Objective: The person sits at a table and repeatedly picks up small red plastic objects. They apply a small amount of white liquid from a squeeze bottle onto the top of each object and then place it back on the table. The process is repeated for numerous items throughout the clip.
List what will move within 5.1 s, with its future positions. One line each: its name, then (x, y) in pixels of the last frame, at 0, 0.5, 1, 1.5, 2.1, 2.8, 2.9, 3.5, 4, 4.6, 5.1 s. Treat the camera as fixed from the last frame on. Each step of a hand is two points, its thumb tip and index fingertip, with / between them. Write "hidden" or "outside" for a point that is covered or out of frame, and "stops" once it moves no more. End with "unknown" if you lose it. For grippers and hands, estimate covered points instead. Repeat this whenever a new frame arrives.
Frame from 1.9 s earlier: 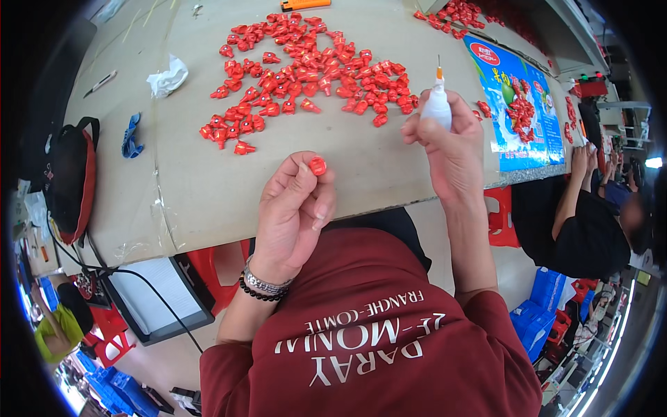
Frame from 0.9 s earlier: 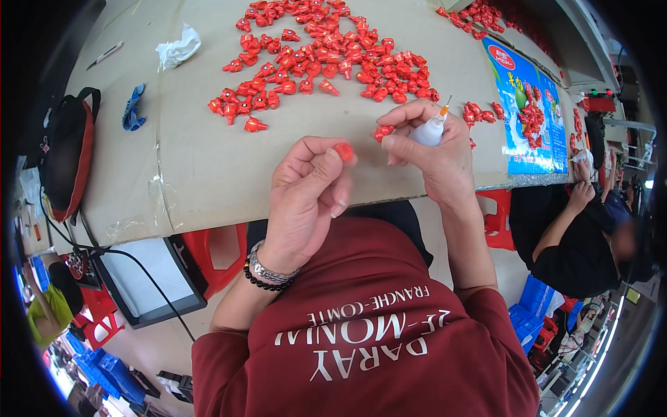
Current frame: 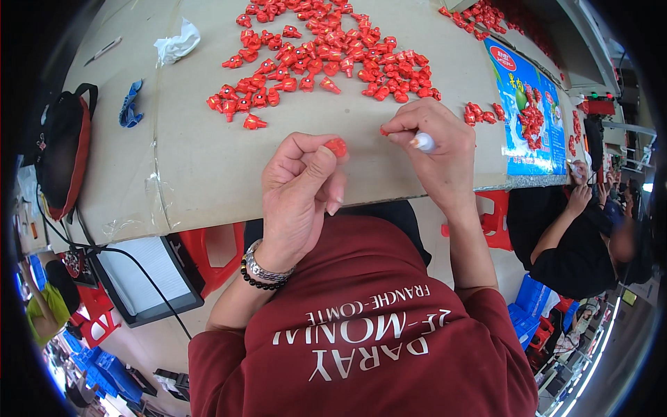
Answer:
white squeeze glue bottle: (423, 142) (412, 152) (440, 157) (428, 170) (384, 170) (382, 164) (382, 163) (383, 160) (381, 161) (405, 166) (413, 169)
red tapered plastic part: (336, 148) (327, 143) (357, 154) (354, 158) (334, 160) (339, 158) (339, 157) (340, 156) (342, 155) (350, 157) (356, 159)
red rounded plastic part: (385, 130) (386, 124) (375, 150) (369, 160) hidden hidden hidden hidden hidden (359, 157) (364, 159)
left hand: (324, 147)/(334, 143) (313, 143)/(326, 138) (347, 152)/(352, 151) (350, 165)/(350, 157) (328, 163)/(328, 161) (332, 158)/(331, 158) (332, 158)/(331, 158) (332, 156)/(331, 157) (335, 156)/(333, 156) (346, 160)/(346, 157) (352, 164)/(351, 158)
right hand: (400, 134)/(395, 126) (398, 136)/(399, 128) (385, 158)/(399, 148) (376, 164)/(384, 152) (355, 164)/(362, 160) (352, 163)/(366, 158) (352, 162)/(366, 157) (355, 159)/(369, 156) (359, 159)/(369, 155) (366, 159)/(374, 157) (366, 162)/(377, 158)

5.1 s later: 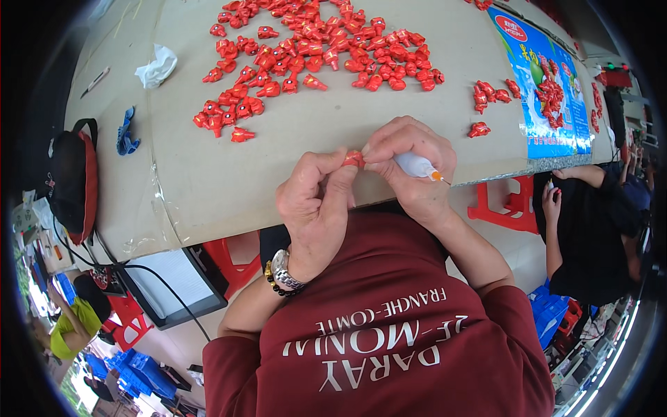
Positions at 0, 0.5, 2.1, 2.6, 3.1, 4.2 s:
left hand: (348, 166)/(346, 159) (345, 163)/(348, 155) (341, 162)/(343, 164) (334, 148)/(340, 149) (343, 161)/(342, 155) (346, 162)/(344, 157)
right hand: (364, 161)/(374, 157) (369, 159)/(378, 154) (359, 164)/(367, 158) (361, 154)/(364, 145) (359, 159)/(362, 146) (355, 168)/(366, 155)

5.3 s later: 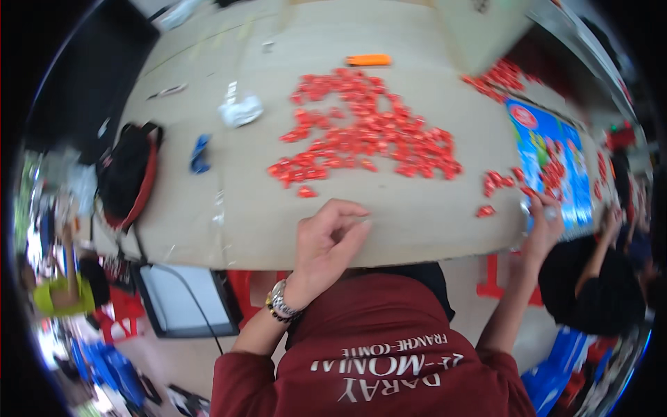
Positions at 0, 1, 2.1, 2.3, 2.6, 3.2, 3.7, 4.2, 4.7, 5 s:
white squeeze glue bottle: (528, 210) (347, 203) (357, 225) (361, 224) (358, 223) (337, 241) (360, 232) (416, 208) (427, 209) (435, 219)
blue cloth scrap: (199, 154) (261, 163) (252, 197) (284, 191) (303, 204) (287, 226) (218, 185) (227, 181) stops
red tapered plastic part: (306, 192) (306, 192) (306, 192) (306, 192) (306, 192) (306, 192) (306, 192) (306, 192) (321, 192) (347, 216)
left hand: (360, 226)/(359, 214) (233, 171)/(244, 162) (233, 189)/(246, 181) (256, 187)/(274, 177) (278, 199)/(298, 183) (274, 218)/(278, 193) (213, 181)/(213, 168) (311, 199)/(283, 195) (336, 197)/(321, 185) (350, 222)/(346, 205)
right hand: (535, 198)/(536, 195) (342, 218)/(334, 187) (345, 239)/(336, 219) (347, 236)/(337, 218) (348, 235)/(339, 218) (327, 256)/(324, 237) (353, 244)/(345, 230) (409, 212)/(401, 193) (420, 218)/(414, 184) (424, 236)/(444, 200)

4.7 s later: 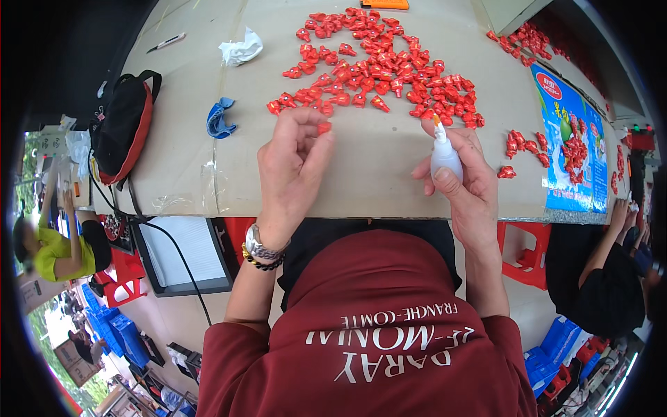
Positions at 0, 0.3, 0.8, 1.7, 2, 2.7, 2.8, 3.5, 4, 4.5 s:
white squeeze glue bottle: (445, 157) (456, 167) (467, 180) (440, 189) (437, 188) (441, 184) (438, 184) (442, 184) (446, 188) (437, 190)
red tapered plastic part: (324, 127) (352, 155) (371, 173) (368, 169) (370, 170) (371, 166) (370, 167) (371, 166) (365, 167) (363, 170)
left hand: (341, 135)/(324, 121) (355, 162)/(352, 144) (371, 180)/(367, 166) (360, 168)/(378, 166) (361, 167)/(378, 167) (364, 168)/(377, 164) (364, 168)/(377, 164) (369, 173)/(371, 160) (368, 175)/(361, 157) (368, 176)/(355, 160)
right hand: (436, 166)/(432, 128) (441, 185)/(466, 147) (468, 189)/(480, 163) (429, 201)/(443, 177) (425, 198)/(439, 176) (426, 198)/(447, 177) (425, 194)/(443, 175) (429, 193)/(448, 175) (432, 201)/(455, 181) (424, 201)/(445, 183)

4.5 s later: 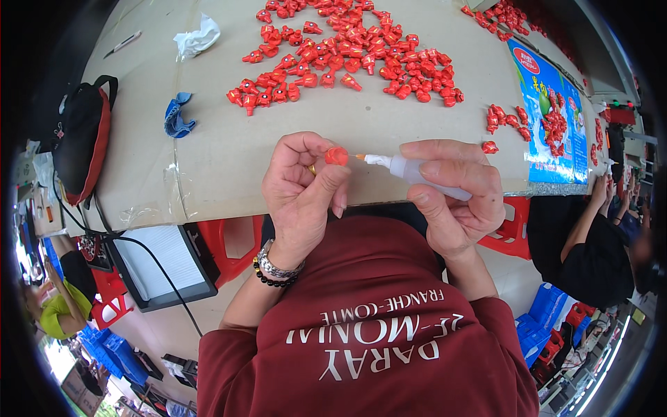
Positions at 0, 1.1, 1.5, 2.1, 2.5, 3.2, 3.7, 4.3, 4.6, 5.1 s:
white squeeze glue bottle: (423, 173) (462, 137) (457, 94) (397, 96) (414, 110) (421, 125) (407, 126) (430, 133) (426, 144) (420, 151)
red tapered plastic part: (337, 156) (321, 155) (316, 156) (330, 162) (331, 158) (341, 160) (342, 157) (349, 159) (358, 164) (365, 171)
red rounded plastic part: hidden hidden hidden hidden (389, 107) (388, 126) (393, 128) (390, 135) (376, 154) (372, 162)
left hand: (342, 163)/(326, 146) (326, 159)/(311, 146) (306, 162)/(316, 156) (317, 165)/(326, 157) (315, 163)/(328, 156) (325, 162)/(336, 159) (326, 161)/(338, 156) (338, 165)/(343, 158) (344, 166)/(353, 162) (351, 174)/(357, 171)
right hand: (409, 187)/(432, 165) (454, 150)/(474, 123) (433, 95)/(437, 71) (413, 93)/(401, 83) (382, 116)/(388, 102) (382, 141)/(390, 123) (396, 139)/(402, 125) (397, 138)/(392, 124) (385, 154)/(380, 141) (376, 166)/(383, 155)

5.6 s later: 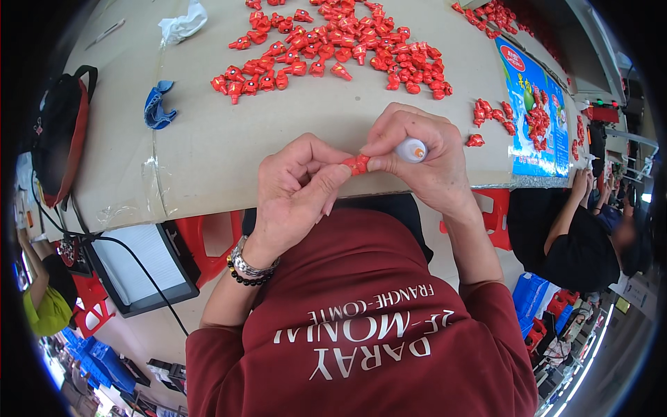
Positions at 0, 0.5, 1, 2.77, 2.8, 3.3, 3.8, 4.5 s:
white squeeze glue bottle: (411, 150) (414, 153) (409, 159) (411, 152) (409, 153) (406, 156) (405, 174) (401, 154)
red tapered plastic part: (352, 165) (350, 163) (350, 164) (354, 148) (353, 147) (351, 147) (354, 153) (353, 146)
red rounded plastic part: (363, 163) (362, 161) (359, 163) (365, 144) (363, 144) (362, 150) (362, 155) (362, 150)
left hand: (342, 165)/(345, 166) (343, 162)/(343, 160) (341, 163)/(346, 162) (334, 139)/(346, 144) (335, 139)/(346, 145) (341, 150)/(347, 150) (346, 155)/(351, 156) (342, 145)/(347, 148)
right hand: (366, 167)/(372, 151) (367, 161)/(378, 151) (361, 162)/(377, 155) (365, 150)/(370, 135) (365, 150)/(370, 136) (361, 158)/(366, 143) (358, 166)/(368, 150) (358, 158)/(367, 143)

